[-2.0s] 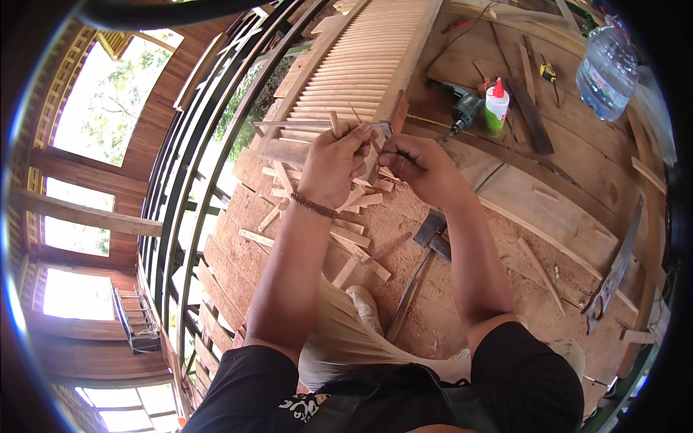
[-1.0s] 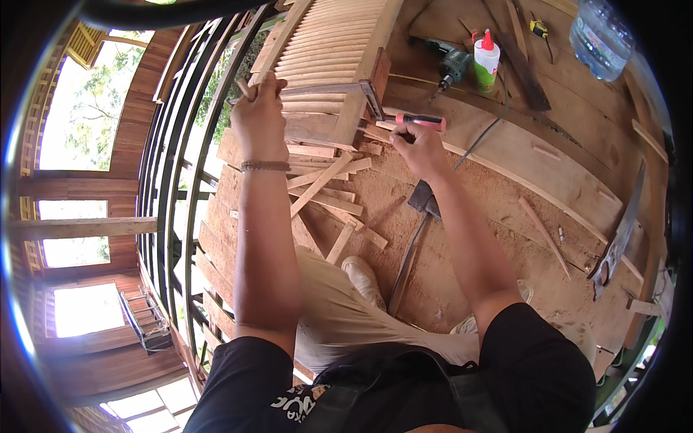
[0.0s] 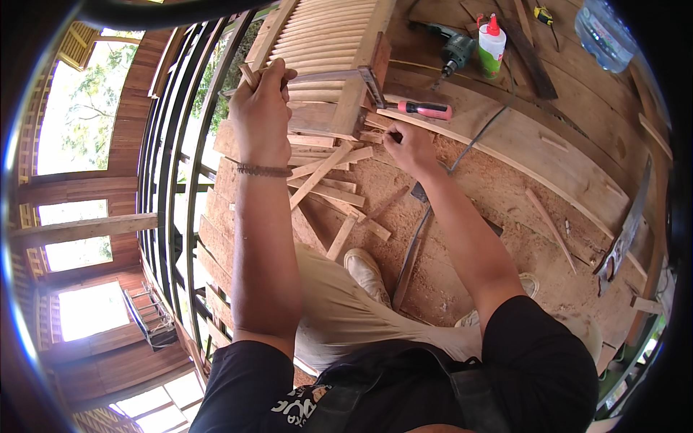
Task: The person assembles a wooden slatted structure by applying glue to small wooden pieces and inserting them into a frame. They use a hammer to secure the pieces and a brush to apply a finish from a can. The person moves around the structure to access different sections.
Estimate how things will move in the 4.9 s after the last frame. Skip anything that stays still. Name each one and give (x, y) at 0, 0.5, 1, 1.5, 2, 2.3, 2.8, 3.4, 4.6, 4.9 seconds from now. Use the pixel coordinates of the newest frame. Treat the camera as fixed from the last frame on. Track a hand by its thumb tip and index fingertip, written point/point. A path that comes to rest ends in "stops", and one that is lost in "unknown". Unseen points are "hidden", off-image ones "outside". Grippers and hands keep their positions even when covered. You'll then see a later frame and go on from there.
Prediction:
short wooden dowel peg: (248, 75) (238, 89) (233, 95) (233, 94) (303, 101) (337, 91) (331, 83) (315, 84) (337, 95) (308, 88)
thin wooden stick: (376, 131) (365, 133) (367, 135) (367, 135) (387, 127) (380, 89) (346, 58) (332, 65) (387, 103) (393, 133)
left hand: (279, 61)/(290, 73) (266, 73)/(278, 86) (261, 79)/(273, 91) (261, 79)/(273, 91) (323, 105)/(322, 112) (370, 97)/(370, 109) (369, 80)/(370, 81) (349, 80)/(351, 82) (349, 106)/(334, 108) (328, 88)/(315, 99)
right hand: (385, 137)/(388, 136) (364, 138)/(366, 134) (366, 137)/(369, 137) (364, 137)/(367, 136) (385, 128)/(386, 132) (392, 90)/(386, 90) (377, 92)/(378, 95) (365, 92)/(365, 89) (404, 99)/(407, 102) (400, 136)/(401, 140)

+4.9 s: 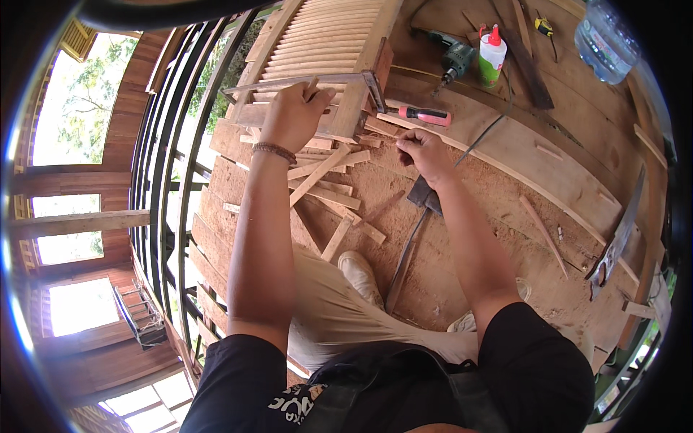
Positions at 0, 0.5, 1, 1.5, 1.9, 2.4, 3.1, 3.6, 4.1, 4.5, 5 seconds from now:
green and white glue bottle with red nozzle: (492, 56) (492, 56) (492, 56) (492, 56) (492, 56) (492, 56) (492, 56) (492, 56) (492, 56) (496, 51) (530, 88)
short wooden dowel peg: (311, 89) (316, 90) (322, 91) (314, 94) (311, 95) (295, 78) (334, 82) (369, 110) (393, 109) (372, 106) (309, 114)
thin wooden stick: (391, 137) (383, 139) (374, 137) (367, 133) (366, 132) (368, 134) hidden hidden hidden hidden hidden
small folded piece of brown sandpaper: hidden hidden hidden hidden hidden (328, 94) (362, 80) (441, 109) (480, 129) (472, 126) (472, 126)
left hand: (331, 90)/(316, 100) (337, 90)/(321, 99) (341, 90)/(325, 97) (337, 96)/(317, 101) (335, 98)/(316, 102) (315, 86)/(333, 96) (362, 91)/(369, 82) (387, 119)/(393, 113) (386, 105)/(400, 110) (367, 111)/(378, 97) (313, 124)/(320, 120)
right hand: (397, 140)/(399, 145) (393, 141)/(394, 145) (376, 141)/(378, 142) (366, 138)/(372, 132) (362, 138)/(366, 139) (368, 141)/(370, 141) (462, 192)/(467, 183) (437, 98)/(431, 101) (481, 127)/(479, 126) (478, 74)/(478, 67) (521, 91)/(524, 77)

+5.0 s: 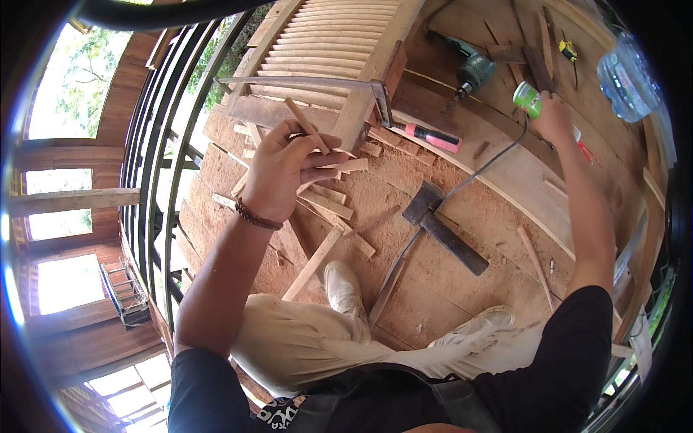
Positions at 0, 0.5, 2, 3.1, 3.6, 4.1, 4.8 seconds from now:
green and white glue bottle with red nozzle: (547, 115) (536, 158) (538, 133) (541, 128) (549, 129) (559, 112) (556, 118)
short wooden dowel peg: (306, 127) (375, 156) (426, 166) (477, 182) (479, 177) stops
left hand: (310, 140)/(318, 134) (393, 157)/(394, 162) (434, 177)/(439, 179) (479, 190)/(485, 189) (480, 189)/(484, 191) stops
right hand: (537, 116)/(542, 101) (530, 150)/(532, 129) (529, 146)/(539, 104) (526, 137)/(537, 94) (533, 138)/(546, 95) (546, 119)/(562, 84) (538, 126)/(556, 89)

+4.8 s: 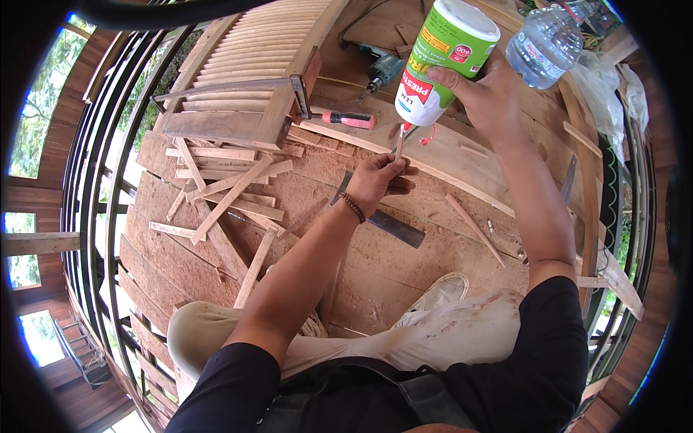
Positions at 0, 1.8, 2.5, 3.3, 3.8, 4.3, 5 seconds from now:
green and white glue bottle with red nozzle: (445, 64) (446, 66) (440, 66) (437, 68) (431, 69) (388, 41) (358, 121)
short wooden dowel peg: (400, 146) (398, 147) (389, 142) (387, 141) (392, 142) (307, 177) (262, 105)
left hand: (400, 159)/(407, 165) (394, 153)/(402, 161) (392, 150)/(384, 151) (386, 148)/(377, 151) (388, 152)/(379, 153) (290, 176)/(284, 173) (256, 115)/(253, 119)
right hand: (429, 72)/(444, 46) (431, 74)/(445, 47) (422, 78)/(440, 42) (416, 82)/(429, 47) (416, 82)/(431, 47) (388, 34)/(397, 16) (367, 113)/(388, 109)

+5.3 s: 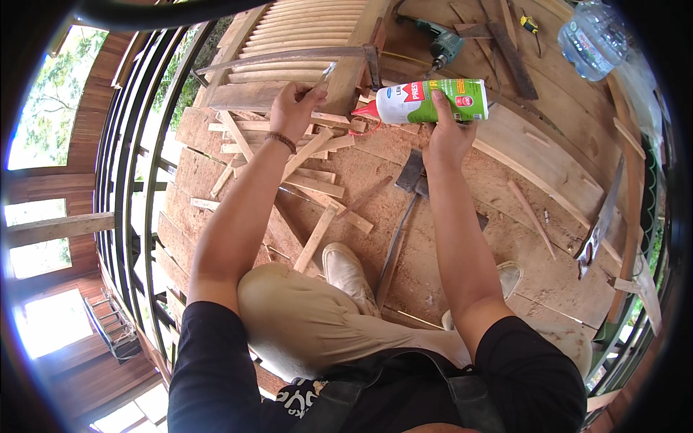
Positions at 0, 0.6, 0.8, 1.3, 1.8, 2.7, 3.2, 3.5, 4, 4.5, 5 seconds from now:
green and white glue bottle with red nozzle: (428, 102) (427, 104) (426, 106) (426, 104) (428, 102) (480, 98) (550, 100) (544, 103) (538, 102) stops
short wooden dowel peg: (323, 78) (324, 78) (324, 78) (323, 79) (321, 78) (327, 70) (373, 70) (380, 99) (372, 113) (379, 111) (378, 120)
left hand: (317, 89)/(312, 93) (317, 89)/(313, 92) (316, 90)/(313, 93) (314, 91)/(311, 92) (313, 89)/(309, 91) (316, 83)/(322, 87) (366, 92)/(376, 97) (373, 117)/(385, 116) (377, 131)/(384, 130) (382, 123)/(387, 122) (356, 129)/(360, 125)
right hand: (439, 93)/(458, 91) (435, 98)/(455, 97) (434, 98)/(456, 99) (433, 97)/(453, 97) (431, 95)/(447, 92) (495, 80)/(491, 84) (531, 98)/(530, 90) (520, 104)/(520, 104) (485, 99)/(484, 95) (398, 121)/(399, 115) (391, 132)/(391, 127)

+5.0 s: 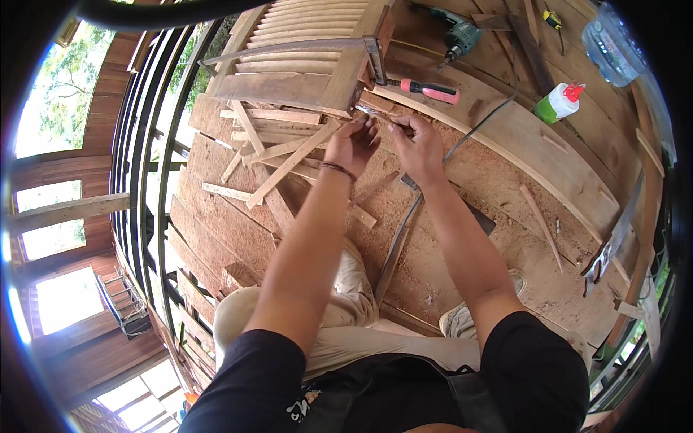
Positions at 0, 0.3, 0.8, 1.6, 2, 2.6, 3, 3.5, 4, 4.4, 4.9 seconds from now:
hatchet with dark handle: (457, 205) (457, 205) (457, 205) (457, 205) (457, 205) (457, 205) (433, 185) (411, 175) (389, 169) (372, 163) (385, 163)
short wooden dowel peg: (377, 116) (373, 113) (370, 116) (363, 113) stops
left hand: (359, 122)/(363, 119) (362, 117)/(363, 114) (363, 118)/(362, 116) (328, 117)/(336, 115) (310, 96)/(316, 100) (313, 97)/(322, 104) (302, 78)/(297, 76) (318, 83)/(316, 83) stops
right hand: (392, 128)/(393, 122) (389, 121)/(391, 118) (387, 123)/(389, 120) (378, 119)/(380, 113) (375, 118)/(378, 116) (368, 116)/(375, 112) (443, 204)/(451, 184) (376, 190)/(389, 191) (353, 181)/(365, 182) (347, 180)/(365, 176) (348, 174)/(364, 173)

